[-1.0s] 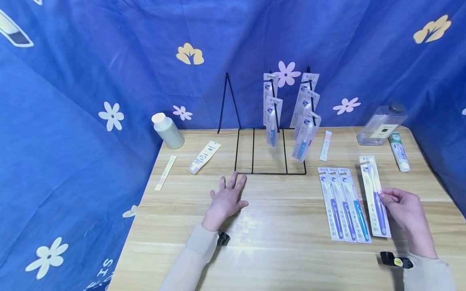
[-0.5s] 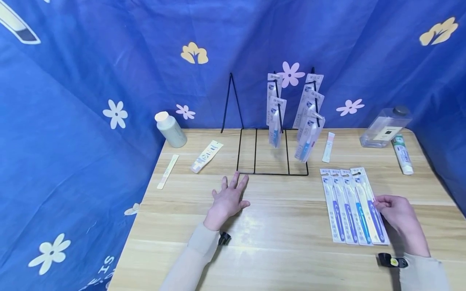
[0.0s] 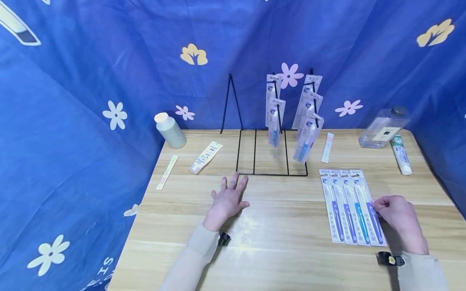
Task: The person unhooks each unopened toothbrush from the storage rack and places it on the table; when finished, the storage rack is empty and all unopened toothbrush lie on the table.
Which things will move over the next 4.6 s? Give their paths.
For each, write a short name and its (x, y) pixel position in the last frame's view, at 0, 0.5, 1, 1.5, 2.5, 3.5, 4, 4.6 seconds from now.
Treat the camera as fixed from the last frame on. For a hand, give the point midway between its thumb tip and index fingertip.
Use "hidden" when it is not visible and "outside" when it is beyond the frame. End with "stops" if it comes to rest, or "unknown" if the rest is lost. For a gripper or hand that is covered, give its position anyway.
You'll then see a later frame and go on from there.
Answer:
packaged blue toothbrush: (276, 124) (276, 124) (276, 124) (276, 124) (276, 124) (280, 122) (284, 135) (284, 158)
right hand: (365, 207) (364, 208) (359, 190) (305, 180) (267, 135) (264, 132) (268, 143) (270, 166)

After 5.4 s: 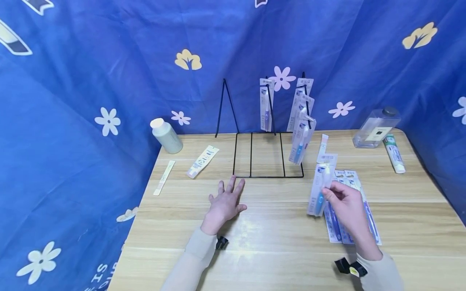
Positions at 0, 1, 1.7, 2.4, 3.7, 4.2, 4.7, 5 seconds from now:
packaged blue toothbrush: (322, 185) (379, 201) (376, 205) (375, 207) hidden (375, 208) stops
right hand: (310, 189) (372, 194) (370, 195) (370, 198) (333, 181) (289, 172) (261, 147) (257, 128)

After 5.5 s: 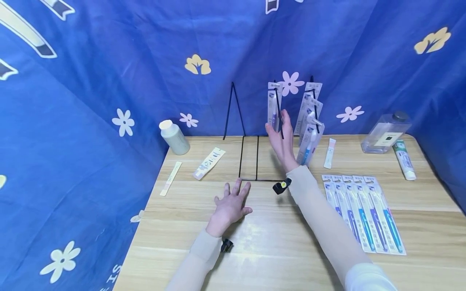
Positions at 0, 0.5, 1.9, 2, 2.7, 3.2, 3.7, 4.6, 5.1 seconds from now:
packaged purple toothbrush: (274, 107) (274, 108) (268, 151) (269, 155) (289, 190) (320, 202) (378, 203) (401, 215) (398, 215)
right hand: (264, 115) (261, 117) (259, 154) (259, 158) (281, 192) (314, 204) (370, 203) (396, 208) (395, 209)

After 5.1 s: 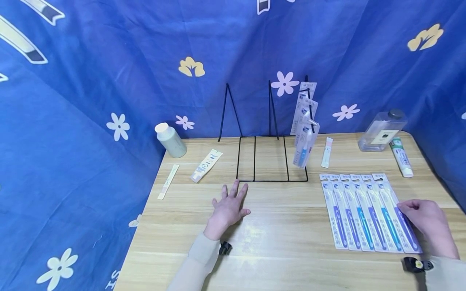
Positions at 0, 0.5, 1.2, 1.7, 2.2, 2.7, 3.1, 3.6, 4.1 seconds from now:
packaged blue toothbrush: (306, 145) (306, 145) (306, 145) (306, 145) (306, 145) (306, 144) (306, 143) (313, 143) (343, 151)
right hand: (394, 207) (393, 210) (378, 193) (331, 175) (303, 158) (289, 152) (290, 149) (297, 150) (330, 157)

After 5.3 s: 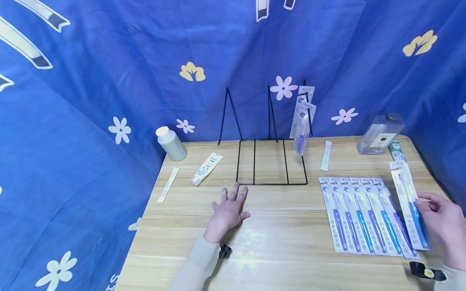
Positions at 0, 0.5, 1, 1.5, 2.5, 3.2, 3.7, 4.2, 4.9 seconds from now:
packaged blue toothbrush: (409, 205) (412, 218) stops
right hand: (410, 198) (412, 210) (407, 212) (408, 214) (403, 206) (325, 168) (300, 141) (289, 135) (291, 133)

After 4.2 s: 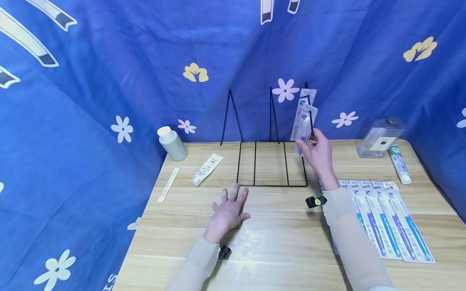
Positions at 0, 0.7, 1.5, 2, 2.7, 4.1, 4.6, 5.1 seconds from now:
packaged purple toothbrush: (306, 131) (308, 129) (330, 138) (358, 161) (422, 203) (424, 224) stops
right hand: (290, 137) (293, 135) (315, 143) (350, 162) (417, 197) (422, 216) (419, 218) (419, 208)

